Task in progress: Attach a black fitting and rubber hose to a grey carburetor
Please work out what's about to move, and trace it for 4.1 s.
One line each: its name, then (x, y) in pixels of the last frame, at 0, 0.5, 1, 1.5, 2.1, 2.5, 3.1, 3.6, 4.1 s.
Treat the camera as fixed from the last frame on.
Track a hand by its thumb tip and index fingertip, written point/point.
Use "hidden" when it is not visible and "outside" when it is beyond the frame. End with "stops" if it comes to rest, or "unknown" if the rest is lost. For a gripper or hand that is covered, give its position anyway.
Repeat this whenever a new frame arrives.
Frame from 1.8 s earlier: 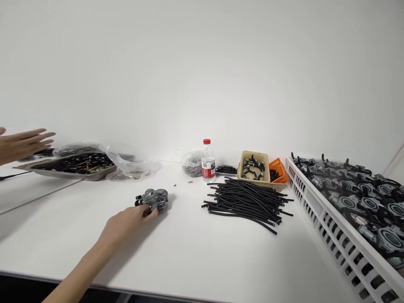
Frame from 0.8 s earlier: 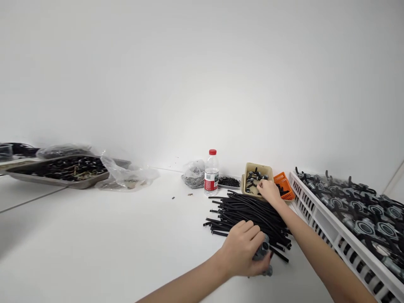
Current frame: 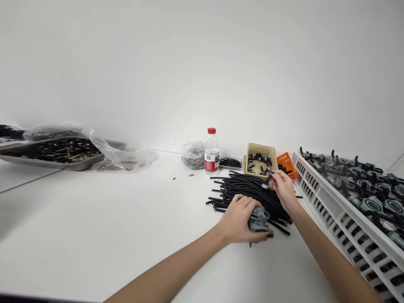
grey carburetor: (259, 221) (253, 217) stops
black curved fitting: (269, 178) (267, 194) stops
left hand: (270, 238)/(262, 211) (258, 216)/(254, 205) stops
right hand: (270, 171)/(271, 176) (268, 188)/(269, 193) (271, 190)/(274, 198) (269, 190)/(270, 194) (268, 193)/(267, 195) (266, 194)/(266, 194) (263, 193)/(263, 192) (271, 191)/(263, 189) (271, 192)/(267, 192)

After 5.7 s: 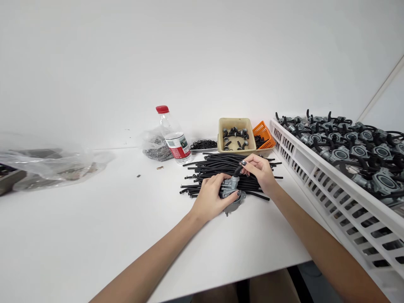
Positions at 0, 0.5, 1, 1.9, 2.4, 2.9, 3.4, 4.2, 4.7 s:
right hand: (240, 162)/(242, 166) (241, 163)/(247, 169) (237, 165)/(245, 170) (240, 170)/(237, 166) (236, 170)/(234, 165) (232, 167)/(231, 162) (241, 160)/(253, 170) (235, 170)/(229, 164) (235, 166)/(230, 162)

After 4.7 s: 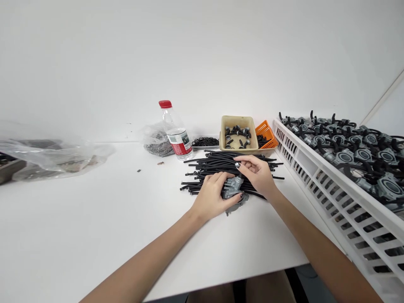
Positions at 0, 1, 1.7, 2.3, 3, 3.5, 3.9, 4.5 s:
right hand: (237, 165)/(232, 161) (239, 162)/(251, 167) (235, 171)/(234, 171) (232, 172)/(237, 175) (233, 178)/(239, 178) (235, 177)/(234, 179) (232, 186)/(233, 182) (231, 188)/(236, 180)

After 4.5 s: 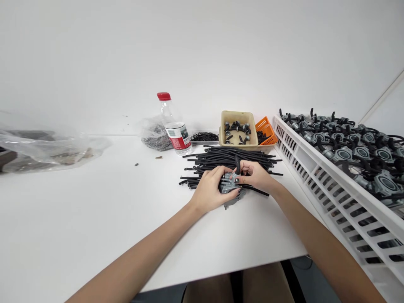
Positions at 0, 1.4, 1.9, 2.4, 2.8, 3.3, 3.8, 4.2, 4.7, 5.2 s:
grey carburetor: (230, 185) (230, 185) (229, 185) (229, 185) (229, 186) (235, 191) (243, 198) (243, 196) (231, 182) (206, 158)
black curved fitting: (238, 166) (240, 169) (238, 167) (239, 170) (239, 170) (241, 162) (253, 166) (253, 165) (236, 150) (197, 132)
black rubber hose: hidden hidden hidden hidden hidden hidden hidden hidden (261, 118) (257, 153)
left hand: (236, 187)/(232, 175) (237, 186)/(233, 177) (236, 186)/(232, 175) (235, 188)/(232, 176) (236, 187)/(233, 176) (222, 166)/(242, 173) (235, 185)/(248, 178) (237, 184)/(247, 177) (224, 167)/(231, 164) (200, 151)/(201, 149)
right hand: (231, 183)/(236, 175) (237, 176)/(231, 176) (236, 173)/(233, 169) (232, 175)/(232, 173) (228, 179)/(229, 179) (237, 172)/(235, 174) (254, 153)/(250, 149) (255, 157)/(251, 155) (269, 144)/(269, 143) (248, 152)/(256, 154)

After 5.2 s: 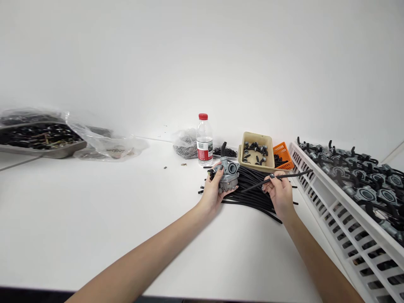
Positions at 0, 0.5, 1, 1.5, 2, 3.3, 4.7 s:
black rubber hose: (275, 177) (274, 178) (274, 178) (276, 184) (279, 190) (270, 177) (276, 189)
right hand: (268, 175)/(274, 178) (265, 175)/(272, 177) (265, 176)/(269, 177) (261, 182)/(264, 181) (258, 187)/(262, 185) (275, 170)/(269, 175) (244, 187)/(242, 190)

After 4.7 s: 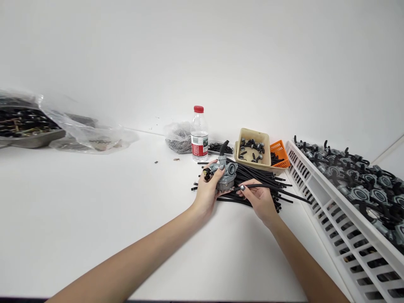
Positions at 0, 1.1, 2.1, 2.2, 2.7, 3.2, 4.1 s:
grey carburetor: (224, 175) (230, 180) (236, 194) (237, 196) (234, 184) (225, 175) (223, 174)
black curved fitting: (223, 148) (230, 151) (245, 163) (247, 165) (241, 155) (237, 153) (237, 153)
black rubber hose: (273, 188) (251, 172) (248, 189) (249, 192) (222, 184) (227, 174) (228, 175)
left hand: (228, 166)/(218, 162) (232, 170)/(225, 165) (225, 175)/(237, 182) (226, 174)/(238, 184) (229, 174)/(234, 169) (227, 174)/(219, 161) (226, 171)/(218, 160)
right hand: (240, 185)/(238, 188) (239, 186)/(251, 168) (238, 212)/(236, 170) (238, 215)/(236, 171) (241, 195)/(242, 170) (228, 200)/(232, 202) (237, 189)/(235, 195)

